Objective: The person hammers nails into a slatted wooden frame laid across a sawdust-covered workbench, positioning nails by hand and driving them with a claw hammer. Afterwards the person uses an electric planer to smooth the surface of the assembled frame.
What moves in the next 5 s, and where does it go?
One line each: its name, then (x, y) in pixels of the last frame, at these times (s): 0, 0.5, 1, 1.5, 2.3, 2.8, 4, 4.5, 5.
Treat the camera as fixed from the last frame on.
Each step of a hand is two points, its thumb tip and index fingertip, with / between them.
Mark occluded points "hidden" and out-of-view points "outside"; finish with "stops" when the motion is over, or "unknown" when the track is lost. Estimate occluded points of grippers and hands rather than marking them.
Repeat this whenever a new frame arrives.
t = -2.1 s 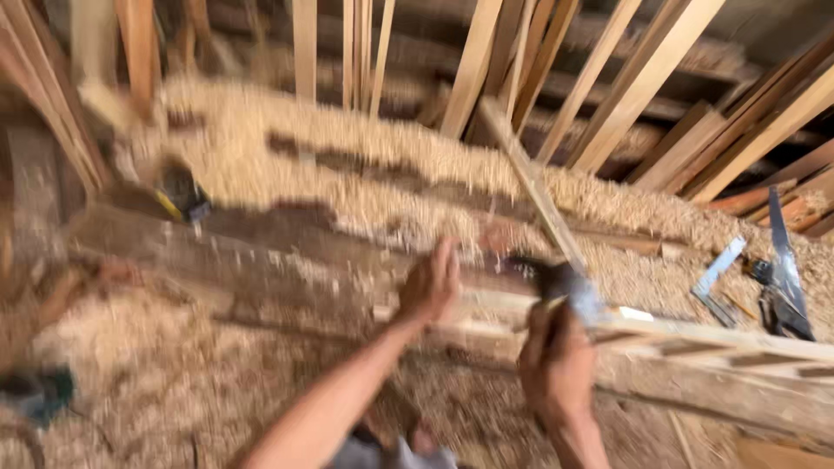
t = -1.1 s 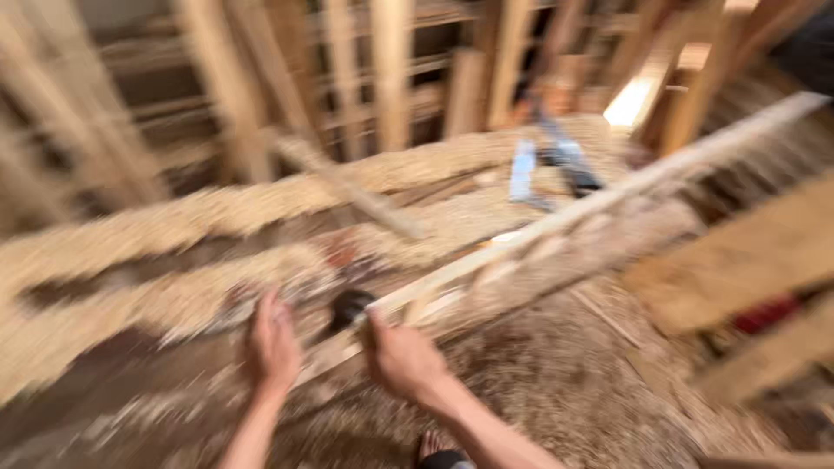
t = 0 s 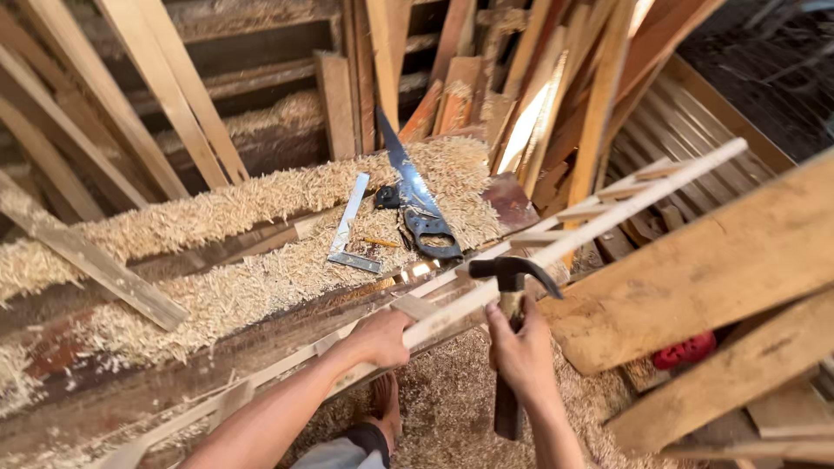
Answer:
claw hammer: (511, 326) (441, 228) (442, 208) (478, 181) (480, 189) stops
ladder-like slatted wooden frame: (410, 319) (383, 330) (375, 364) (427, 336) stops
left hand: (400, 354)/(414, 333) (362, 384)/(367, 372) (361, 421)/(361, 403) (406, 248)/(419, 250) (369, 253)/(379, 249) (178, 376)/(188, 358) outside outside outside
right hand: (494, 305)/(498, 307) (425, 215)/(433, 233) (437, 213)/(442, 207) (473, 189)/(473, 172) (416, 225)/(410, 228) (211, 341)/(203, 343) outside outside outside

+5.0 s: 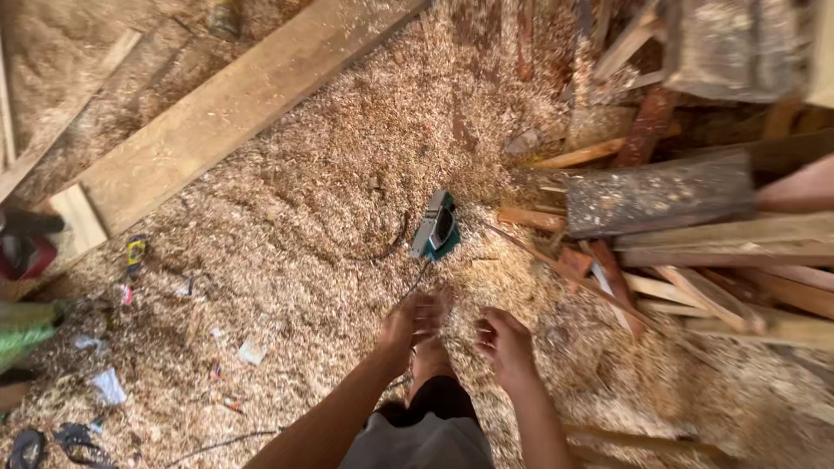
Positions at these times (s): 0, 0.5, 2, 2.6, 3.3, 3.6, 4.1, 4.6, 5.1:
teal electric planer: (437, 228) (437, 228) outside outside outside outside outside outside outside
left hand: (423, 301)/(435, 304) (439, 269)/(441, 274) outside outside outside outside outside outside outside
right hand: (491, 315)/(484, 311) (491, 270)/(473, 258) outside outside outside outside outside outside outside

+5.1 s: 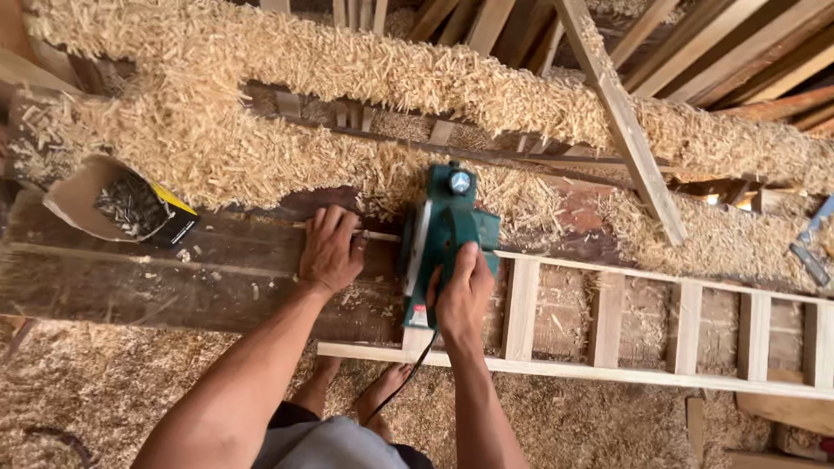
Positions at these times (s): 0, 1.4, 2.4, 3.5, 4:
ladder-like slatted wooden frame: (684, 328) (697, 324) (683, 325) (750, 335) (750, 335)
teal electric planer: (446, 248) (498, 286) (668, 430) (664, 366) (667, 365)
short wooden stick: (618, 115) (618, 115) (618, 115) (621, 86) (610, 145)
left hand: (362, 236)/(356, 227) (396, 253)/(397, 210) (575, 286)/(575, 246) (608, 218)/(611, 197) (573, 251)/(577, 214)
right hand: (475, 250)/(446, 266) (527, 290)/(497, 308) (717, 450)/(663, 428) (710, 395)/(665, 378) (703, 382)/(660, 383)

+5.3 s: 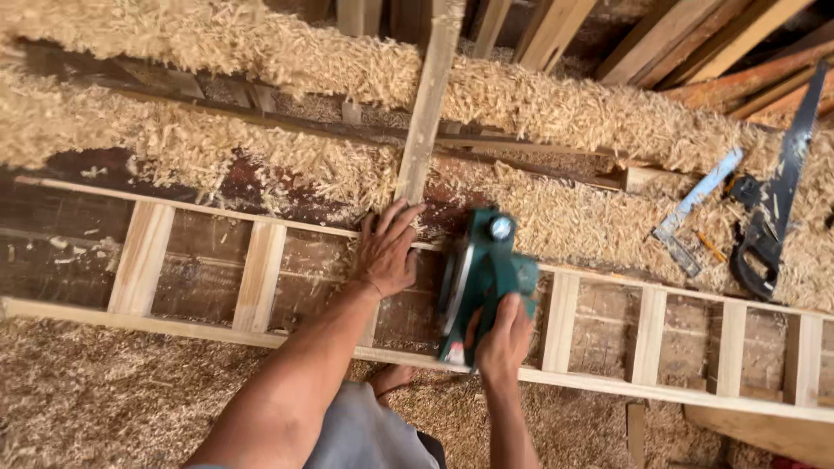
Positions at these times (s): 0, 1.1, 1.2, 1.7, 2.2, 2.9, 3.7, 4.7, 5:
ladder-like slatted wooden frame: (560, 326) (557, 323) (558, 327) (559, 322) (558, 324) (556, 326) (542, 319) (494, 318) (475, 311)
teal electric planer: (485, 287) (565, 400) (559, 399) (516, 358) (537, 276) (611, 385) (612, 359) (667, 405) (653, 386)
left hand: (412, 254)/(408, 237) (454, 297)/(467, 255) (455, 291)/(468, 246) (441, 251)/(444, 212) (441, 254)/(442, 214) (523, 277)/(532, 237) (515, 271)/(526, 238) (554, 278)/(548, 252) (541, 281)/(541, 269)
right hand: (517, 292)/(480, 311) (623, 425)/(576, 400) (614, 420)/(568, 398) (542, 377)/(511, 378) (565, 282)/(534, 294) (650, 402)/(606, 403) (645, 373)/(609, 375) (723, 427)/(671, 412) (694, 406)/(648, 403)

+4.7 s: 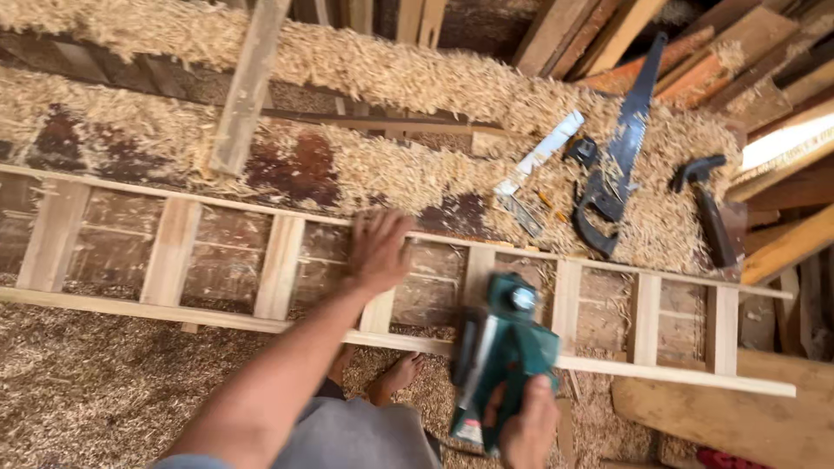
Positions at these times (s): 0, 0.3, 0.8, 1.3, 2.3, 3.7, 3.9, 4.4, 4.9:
ladder-like slatted wooden frame: (332, 278) (326, 276) (328, 279) (328, 279) (318, 279) (341, 291) (339, 289) (339, 289) (362, 285)
teal electric planer: (503, 361) (484, 340) (492, 311) (495, 260) (527, 348) (549, 352) (563, 289) (569, 378) (622, 376)
left hand: (408, 242)/(405, 218) (407, 250)/(408, 238) (412, 245)/(412, 236) (405, 255)/(413, 235) (445, 255)/(442, 243) (467, 263)/(462, 247) (460, 265)/(459, 246) (462, 269)/(468, 250) (538, 276)/(532, 240)
right hand: (547, 377)/(510, 370) (515, 356)/(483, 360) (530, 324)/(496, 328) (524, 265)/(495, 280) (566, 366)/(525, 377) (580, 366)/(549, 368) (589, 294)/(562, 313) (619, 404)/(579, 385) (662, 395)/(620, 392)

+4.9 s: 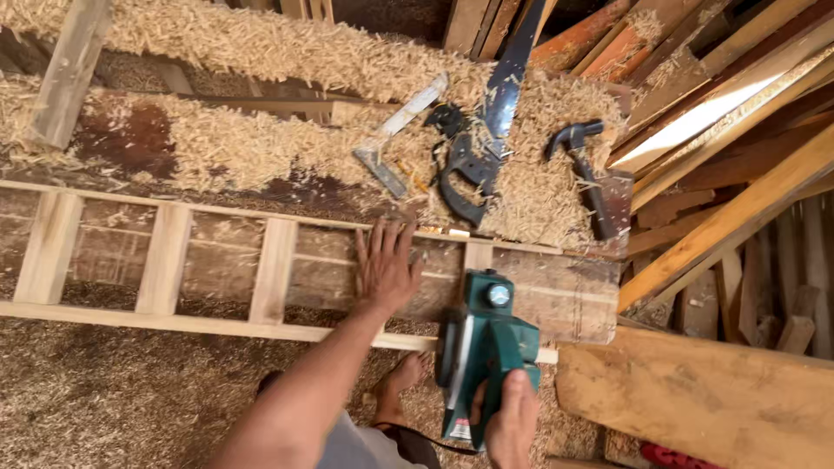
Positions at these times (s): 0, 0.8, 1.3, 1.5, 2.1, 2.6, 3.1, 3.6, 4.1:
ladder-like slatted wooden frame: (215, 264) (198, 276) (198, 276) (198, 276) (131, 259) (130, 232) (13, 240) outside (11, 230)
teal electric planer: (486, 354) (494, 312) (498, 264) (512, 311) (500, 331) (289, 241) (214, 141) (221, 51) (251, 76)
left hand: (413, 253)/(404, 214) (404, 276)/(407, 237) (409, 278)/(410, 239) (414, 272)/(413, 234) (337, 262)/(327, 225) (152, 280)/(102, 264) (123, 237)/(70, 212) (112, 239)/(62, 227) (124, 250)/(65, 218)
right hand: (521, 372)/(487, 371) (528, 324)/(492, 333) (533, 267)/(500, 277) (564, 322)/(527, 310) (500, 348)/(517, 322) (292, 234)/(295, 216) (212, 127)/(219, 122) (185, 62)/(195, 50) (219, 59)/(228, 49)

